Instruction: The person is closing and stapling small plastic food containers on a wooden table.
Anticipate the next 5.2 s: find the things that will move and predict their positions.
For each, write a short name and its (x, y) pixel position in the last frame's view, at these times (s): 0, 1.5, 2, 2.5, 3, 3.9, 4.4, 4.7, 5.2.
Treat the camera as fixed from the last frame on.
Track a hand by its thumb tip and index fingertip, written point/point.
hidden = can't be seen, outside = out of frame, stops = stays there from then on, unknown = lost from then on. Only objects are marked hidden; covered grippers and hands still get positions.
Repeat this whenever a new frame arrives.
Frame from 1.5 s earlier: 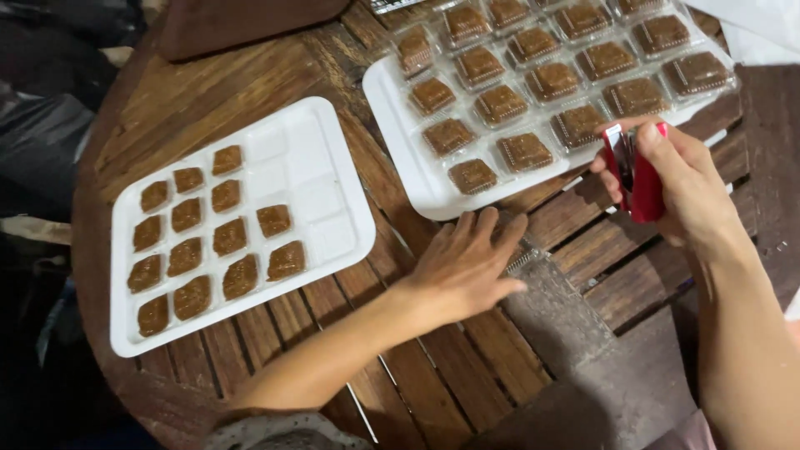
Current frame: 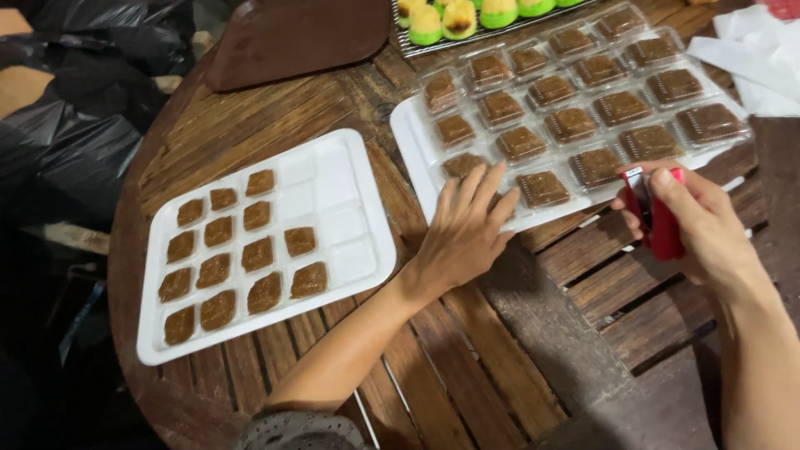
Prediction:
red stapler: (654, 210) (654, 209) (652, 211) (650, 223) (626, 255) (602, 252) (644, 221) (638, 232) (661, 228)
clear plastic container with brown cake: (300, 240) (296, 241) (295, 239) (299, 222) (453, 272) (480, 315) (484, 318) (492, 300) (530, 293)
left hand: (511, 231)/(514, 190) (297, 212)/(306, 226) (310, 208)/(319, 211) (315, 190)/(324, 197) (476, 235)/(481, 248) (505, 276)/(503, 289) (499, 276)/(498, 291) (502, 255)/(502, 270) (537, 250)/(532, 262)
right hand: (656, 174)/(627, 177) (651, 172)/(623, 174) (649, 175)/(623, 176) (657, 175)/(620, 162) (590, 228)/(593, 238) (563, 263)/(559, 272) (601, 217)/(604, 230) (589, 240)/(594, 237) (605, 218)/(603, 222)

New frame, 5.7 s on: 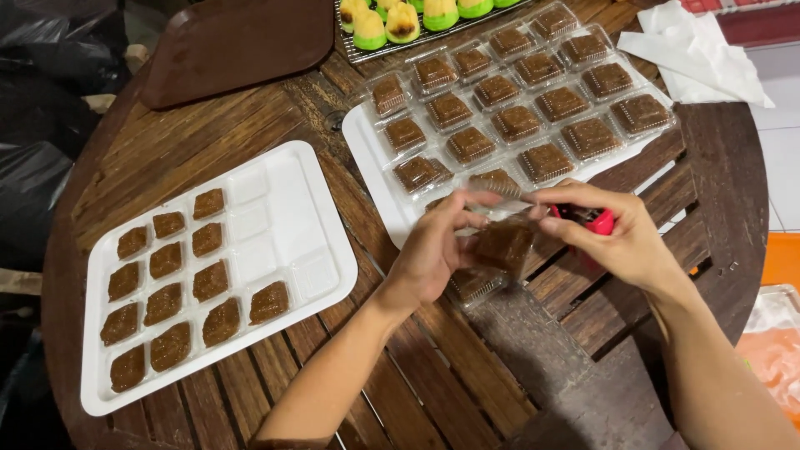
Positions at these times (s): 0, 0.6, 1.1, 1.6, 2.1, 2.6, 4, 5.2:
red stapler: (590, 225) (583, 238) (530, 233) (510, 253) (512, 262) (515, 261) (624, 207) (621, 201)
clear plastic container with brown cake: (502, 245) (498, 219) (452, 191) (468, 197) (467, 202) (460, 205) (565, 195) (563, 187)
clear plastic container with brown cake: (436, 206) hidden hidden hidden hidden hidden (450, 216) (450, 214)
left hand: (464, 200)/(499, 205) (498, 238)/(488, 186) (474, 209)/(431, 164) (483, 219)/(447, 173) (484, 222)/(450, 171) (481, 219)/(447, 184) (495, 317)/(484, 265) (560, 218)/(571, 141)
right hand: (546, 228)/(531, 199) (549, 226)/(530, 184) (502, 254)/(498, 215) (508, 252)/(484, 231) (503, 238)/(481, 246) (500, 229)/(492, 249) (589, 190)/(614, 167) (588, 172)/(587, 173)

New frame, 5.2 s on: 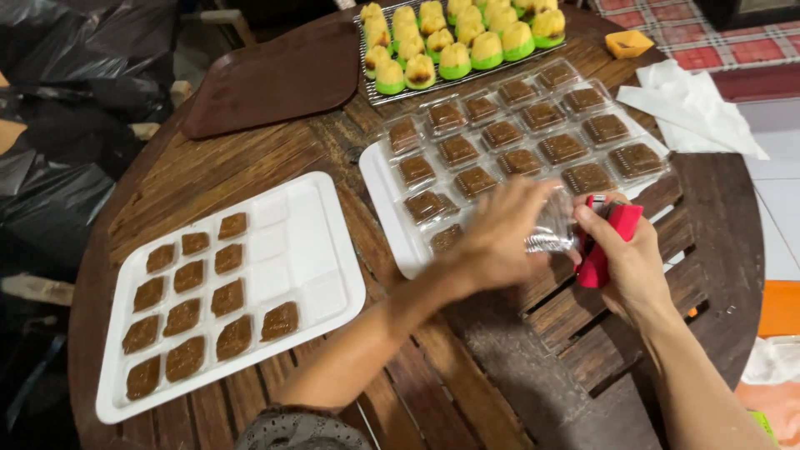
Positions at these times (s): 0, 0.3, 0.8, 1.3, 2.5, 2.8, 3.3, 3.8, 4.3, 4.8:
red stapler: (606, 238) (603, 239) (601, 236) (599, 238) (605, 244) (605, 244) (608, 239) (600, 248) (571, 271) (589, 258)
clear plastic container with brown cake: (552, 222) (501, 80) (490, 90) (484, 90) (487, 97) stops
clear plastic container with brown cake: (280, 320) (280, 320) (280, 320) (280, 320) (280, 320) (284, 317) (287, 306) (316, 262) (508, 250) (531, 237)
left hand: (547, 250)/(561, 182) (513, 117)/(508, 46) (496, 114)/(493, 67) (497, 115)/(491, 79) (278, 284)/(280, 297) (296, 287)/(304, 282) (304, 270)/(301, 283) (315, 222)/(316, 227) (489, 201)/(491, 205) (499, 201)/(522, 201)
right hand: (575, 210)/(576, 211) (574, 216)/(574, 208) (563, 221)/(569, 213) (561, 224)/(568, 216) (588, 205)/(579, 203) (585, 208)/(577, 206) (571, 219)/(574, 211) (571, 224)/(563, 220) (572, 226)/(522, 239) (593, 208)/(550, 225)

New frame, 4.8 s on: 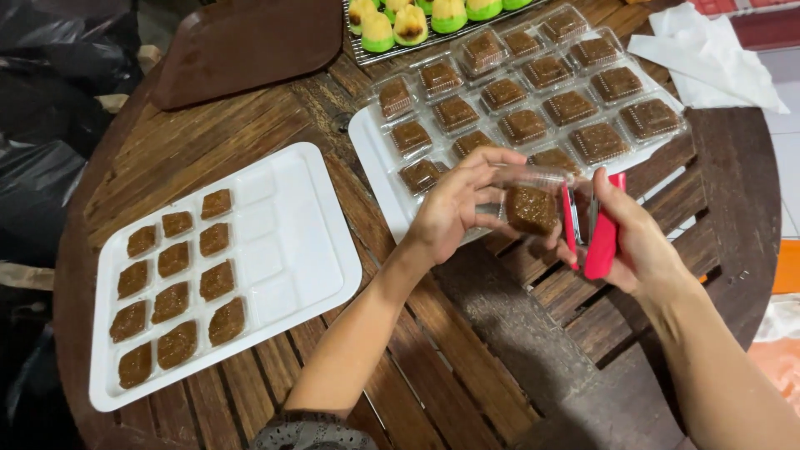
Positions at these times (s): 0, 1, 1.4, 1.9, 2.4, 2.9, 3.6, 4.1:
red stapler: (591, 228) (603, 223) (607, 220) (607, 222) (615, 216) (571, 235) (562, 227) (561, 231)
clear plastic container with brown cake: (530, 207) (538, 196) (538, 197) (540, 196) (550, 189) (522, 168) (523, 175) (521, 177)
left hand: (496, 170)/(521, 169) (521, 198)/(525, 167) (541, 210)/(525, 166) (549, 218)/(517, 166) (557, 221)/(533, 167) (522, 193)/(495, 151) (532, 200)/(501, 148) (532, 202)/(500, 156)
right hand: (598, 174)/(550, 193) (564, 217)/(560, 186) (564, 212)/(565, 184) (588, 191)/(563, 178) (573, 206)/(574, 178) (574, 220)/(541, 209) (549, 219)/(546, 205) (544, 217)/(540, 209)

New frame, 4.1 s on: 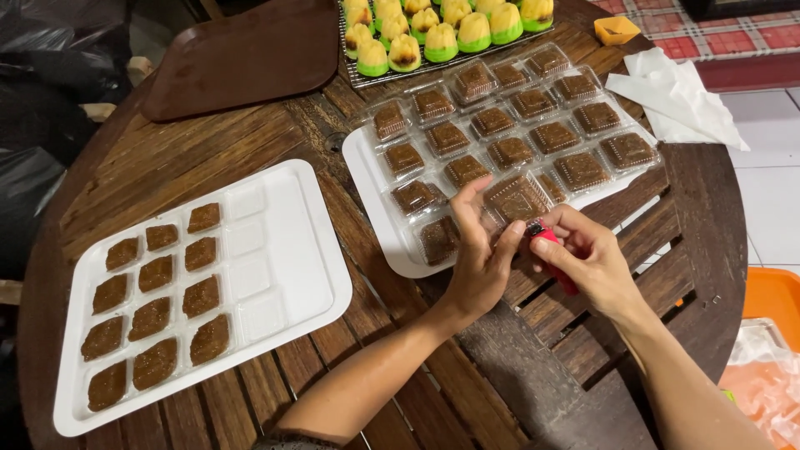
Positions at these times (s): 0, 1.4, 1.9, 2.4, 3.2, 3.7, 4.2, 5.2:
red stapler: (551, 254) (596, 243) (606, 243) (631, 219) (581, 241) (597, 227) (600, 226) (604, 224)
clear plastic container with brown cake: (515, 201) (526, 203) (539, 223) (542, 67) (521, 63) (516, 68) stops
clear plastic container with brown cake: (204, 216) (204, 216) (204, 216) (204, 216) (204, 216) (204, 216) (195, 218) (283, 219)
left hand: (527, 226)/(495, 181) (539, 228)/(508, 181) (573, 262)/(529, 186) (548, 106)/(544, 28) (518, 93)/(528, 27) (401, 105)/(410, 67) (190, 205)/(199, 181) (298, 202)/(295, 222)
right hand: (535, 240)/(531, 232) (559, 225)/(564, 208) (572, 231)/(580, 206) (586, 210)/(612, 184) (555, 238)/(572, 210) (566, 225)/(583, 199) (569, 212)/(575, 219) (565, 217)/(581, 199)

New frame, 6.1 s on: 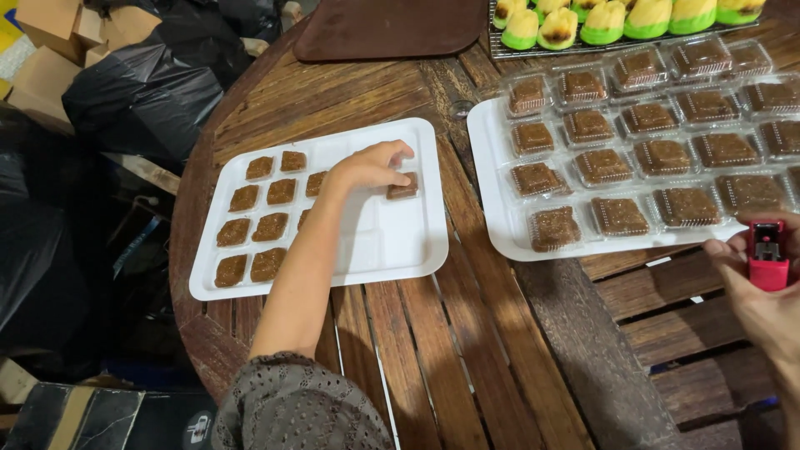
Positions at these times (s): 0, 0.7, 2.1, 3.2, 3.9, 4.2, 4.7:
red stapler: (766, 255) (752, 254) (696, 275) (778, 265) stops
clear plastic container with brown cake: (401, 185) (428, 169) (646, 191) (689, 209) stops
left hand: (408, 182)/(411, 159) (430, 157)/(430, 145) (640, 215)/(632, 154) (686, 252)/(685, 172) (691, 248)/(684, 166) stops
right hand: (711, 240)/(748, 220) (699, 245)/(717, 224) (699, 254)/(658, 236) (720, 239)/(749, 221) (727, 238)/(756, 218) (711, 246)/(753, 211) (711, 243)/(758, 205)

